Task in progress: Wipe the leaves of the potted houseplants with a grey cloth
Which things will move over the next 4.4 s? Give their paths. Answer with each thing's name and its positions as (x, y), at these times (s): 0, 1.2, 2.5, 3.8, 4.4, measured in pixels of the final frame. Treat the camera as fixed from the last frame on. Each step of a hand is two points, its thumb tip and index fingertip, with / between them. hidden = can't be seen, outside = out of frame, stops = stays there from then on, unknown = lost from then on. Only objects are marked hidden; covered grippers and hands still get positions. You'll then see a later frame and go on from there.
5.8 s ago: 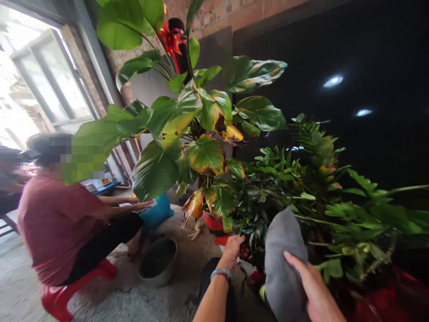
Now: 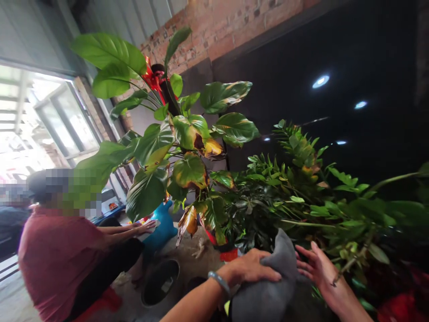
grey cloth: (271, 282) (217, 257) (231, 242) (257, 232) (266, 243)
left hand: (283, 271)/(280, 266) (220, 221)/(223, 225) (235, 218)/(234, 224) (263, 209)/(266, 208) (270, 217)/(269, 218)
right hand: (305, 242)/(295, 248) (306, 246)/(301, 246) (306, 244)/(299, 242) (371, 310)/(370, 308) (283, 235)/(286, 231)

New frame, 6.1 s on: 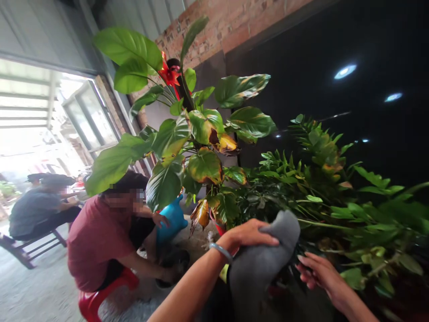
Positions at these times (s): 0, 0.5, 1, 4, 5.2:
grey cloth: (263, 263) (266, 268) (265, 279) (279, 247) (279, 280)
left hand: (279, 247)/(276, 243) (282, 250)/(280, 246) (281, 263)/(280, 261) (279, 219)/(282, 227) (290, 260)/(286, 259)

